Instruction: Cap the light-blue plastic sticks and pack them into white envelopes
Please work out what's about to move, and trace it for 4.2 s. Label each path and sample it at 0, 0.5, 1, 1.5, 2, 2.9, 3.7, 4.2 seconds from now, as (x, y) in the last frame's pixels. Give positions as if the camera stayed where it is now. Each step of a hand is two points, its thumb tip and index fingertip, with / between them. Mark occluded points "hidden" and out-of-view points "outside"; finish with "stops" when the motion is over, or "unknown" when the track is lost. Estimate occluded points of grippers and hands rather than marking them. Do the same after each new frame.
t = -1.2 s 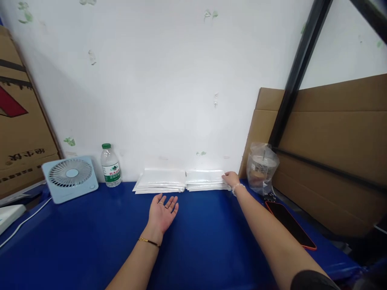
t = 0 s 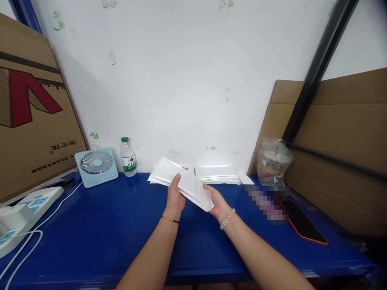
white padded envelope: (183, 183) (191, 170) (174, 171) (152, 189) (156, 201) (148, 197) stops
bunch of light-blue plastic sticks: hidden (221, 200) (215, 191) (208, 203) (211, 202) stops
left hand: (180, 174)/(181, 167) (198, 162)/(191, 156) (170, 162)/(165, 158) (141, 183)/(141, 178) (146, 189)/(112, 188) (195, 194)/(194, 195) (194, 195)/(191, 197) (201, 201)/(198, 202)
right hand: (202, 185)/(198, 185) (208, 185)/(206, 189) (214, 182)/(215, 190) (213, 187)/(216, 195) (209, 190)/(212, 197) (217, 191)/(216, 188) (221, 195)/(222, 195) (220, 202)/(220, 202)

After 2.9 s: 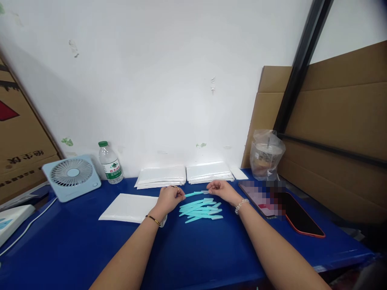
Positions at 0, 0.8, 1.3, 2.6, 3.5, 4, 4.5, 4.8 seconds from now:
left hand: (185, 197)/(185, 199) (184, 198)/(182, 201) (191, 205)/(189, 206) (189, 196)/(188, 197) (185, 193)/(184, 196) (187, 202)/(185, 202) (185, 198)/(186, 193) (196, 203)/(195, 202)
right hand: (209, 192)/(207, 189) (214, 195)/(215, 195) (212, 203)/(212, 203) (220, 209)/(220, 204) (215, 191)/(216, 190) (208, 200)/(209, 199) (219, 215)/(218, 211) (211, 202)/(213, 202)

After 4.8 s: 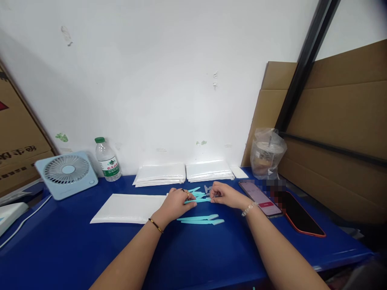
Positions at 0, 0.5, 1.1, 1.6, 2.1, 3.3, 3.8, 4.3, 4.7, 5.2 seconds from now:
left hand: (197, 202)/(195, 201) (190, 200)/(189, 197) (192, 200)/(190, 194) (192, 203)/(192, 204) (183, 188)/(183, 192) (192, 206)/(193, 203) (194, 206)/(193, 207) (189, 200)/(186, 198) (189, 198)/(188, 201) (189, 193)/(189, 197)
right hand: (212, 201)/(213, 201) (215, 211)/(216, 207) (216, 195)/(218, 195) (214, 203)/(215, 204) (213, 181)/(212, 185) (213, 199)/(211, 200) (208, 204)/(206, 206) (217, 197)/(215, 196) (216, 194)/(215, 197) (213, 182)/(212, 186)

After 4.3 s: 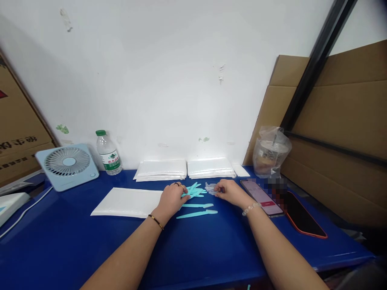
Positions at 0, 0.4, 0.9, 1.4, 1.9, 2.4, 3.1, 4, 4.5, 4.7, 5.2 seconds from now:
left hand: (189, 196)/(186, 194) (189, 194)/(188, 197) (190, 190)/(189, 193) (194, 196)/(193, 199) (185, 193)/(185, 195) (186, 192)/(186, 194) (185, 195)/(184, 195) (186, 191)/(184, 193) (190, 195)/(187, 197) (186, 194)/(186, 191) (183, 191)/(183, 192)
right hand: (217, 194)/(215, 193) (216, 192)/(215, 194) (214, 179)/(213, 183) (207, 188)/(207, 194) (219, 190)/(218, 192) (210, 187)/(209, 190) (215, 187)/(212, 186) (213, 182)/(213, 181) (208, 191)/(207, 190) (212, 189)/(212, 190) (213, 191)/(214, 191)

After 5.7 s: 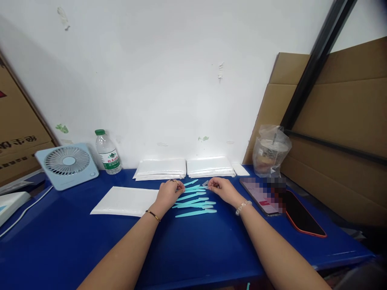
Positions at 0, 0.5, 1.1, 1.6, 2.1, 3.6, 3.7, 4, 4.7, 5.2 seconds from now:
left hand: (183, 190)/(184, 191) (188, 193)/(186, 196) (183, 193)/(182, 194) (183, 191)/(182, 193) (183, 190)/(185, 188) (192, 194)/(191, 190) (192, 194)/(191, 190) (192, 195)/(190, 189) (192, 195)/(191, 189) (194, 197)/(193, 190)
right hand: (210, 188)/(209, 189) (211, 187)/(209, 189) (215, 191)/(216, 190) (209, 190)/(209, 187) (215, 183)/(213, 181) (212, 185)/(208, 183) (214, 184)/(213, 187) (214, 187)/(209, 186) (215, 187)/(212, 188) (209, 187)/(208, 189)

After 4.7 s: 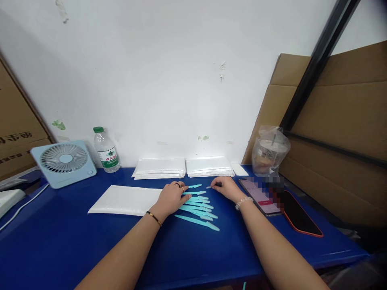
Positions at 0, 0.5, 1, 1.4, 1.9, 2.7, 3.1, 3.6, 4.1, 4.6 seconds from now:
white padded envelope: (125, 200) (125, 200) (125, 200) (125, 200) (125, 200) (125, 200) (141, 200) (172, 192) (177, 196) (178, 193)
bunch of light-blue plastic sticks: (198, 207) (198, 207) (198, 205) (203, 220) (200, 221) (228, 213) (223, 201) (216, 175) (216, 171) (204, 162)
left hand: (192, 195)/(190, 188) (194, 197)/(193, 190) (193, 212)/(194, 197) (197, 225)/(197, 219) (212, 223)/(208, 227) (148, 231)/(155, 185) (160, 211)/(167, 192) (182, 198)/(185, 179) (181, 209)/(189, 170) (188, 201)/(180, 161)
right hand: (214, 187)/(212, 188) (209, 186)/(207, 188) (204, 211)/(199, 189) (212, 224)/(205, 219) (191, 226)/(188, 206) (221, 206)/(215, 204) (218, 183)/(212, 193) (214, 163)/(210, 172) (211, 159)/(210, 167) (190, 161)/(191, 166)

